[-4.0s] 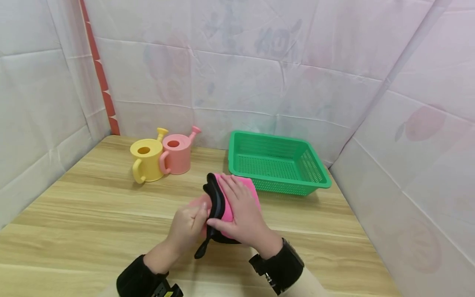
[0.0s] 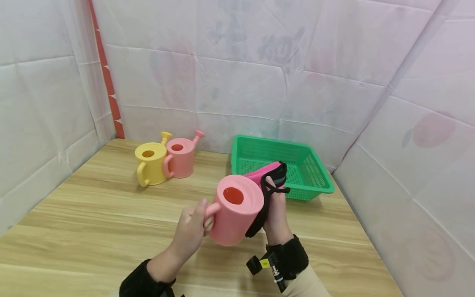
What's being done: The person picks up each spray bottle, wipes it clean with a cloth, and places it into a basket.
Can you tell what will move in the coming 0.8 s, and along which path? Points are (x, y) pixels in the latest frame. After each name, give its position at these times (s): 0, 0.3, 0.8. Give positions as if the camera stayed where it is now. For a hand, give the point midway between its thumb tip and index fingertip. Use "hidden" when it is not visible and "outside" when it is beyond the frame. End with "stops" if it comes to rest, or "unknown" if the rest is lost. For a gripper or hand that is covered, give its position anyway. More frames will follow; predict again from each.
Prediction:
pink plastic watering can: (235, 211) (232, 209) (225, 201)
pink and black cloth: (265, 190) (262, 194) (249, 212)
left hand: (211, 217) (207, 212) (198, 203)
right hand: (272, 179) (264, 180) (254, 185)

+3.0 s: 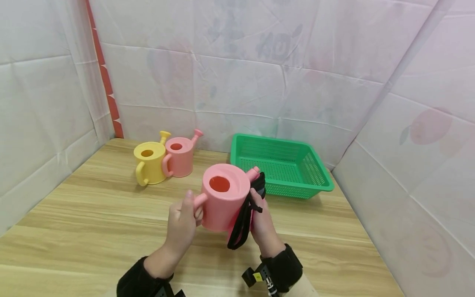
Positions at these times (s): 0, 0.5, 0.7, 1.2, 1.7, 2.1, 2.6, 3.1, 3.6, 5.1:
pink plastic watering can: (223, 200) (223, 204) (223, 205) (225, 209) (224, 213) (221, 212) (220, 207) (221, 210) (220, 213) (216, 198)
pink and black cloth: (246, 211) (257, 202) (261, 200) (267, 196) (266, 194) (264, 192) (265, 188) (263, 188) (262, 193) (245, 213)
left hand: (199, 206) (199, 208) (199, 210) (200, 212) (198, 211) (195, 208) (191, 203) (194, 210) (194, 209) (189, 202)
right hand: (255, 187) (269, 184) (275, 183) (285, 184) unknown

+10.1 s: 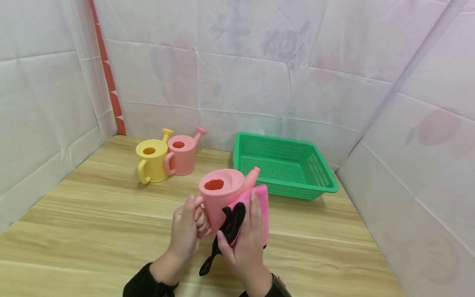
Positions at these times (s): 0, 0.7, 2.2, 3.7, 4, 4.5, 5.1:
pink plastic watering can: (220, 198) (227, 211) (225, 202) (227, 206) (215, 194) (220, 200) (227, 214)
pink and black cloth: (243, 214) (255, 208) (243, 212) (275, 208) (273, 210) (266, 214) (257, 218)
left hand: (200, 210) (211, 220) (216, 217) (232, 243) (226, 226) (235, 230) (240, 249)
right hand: (240, 216) (257, 205) (245, 209) (286, 204) (291, 208) unknown

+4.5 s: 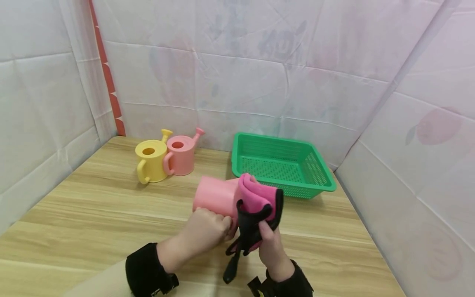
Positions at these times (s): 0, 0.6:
pink plastic watering can: (218, 199) (225, 212)
left hand: (233, 229) (237, 247)

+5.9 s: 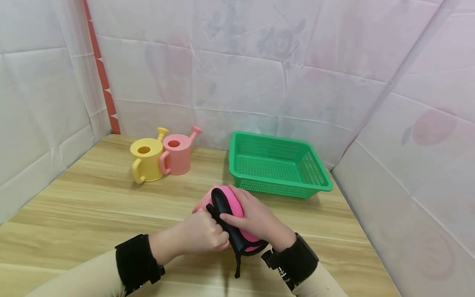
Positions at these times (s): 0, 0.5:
pink plastic watering can: (203, 203) (205, 216)
left hand: (229, 243) (236, 255)

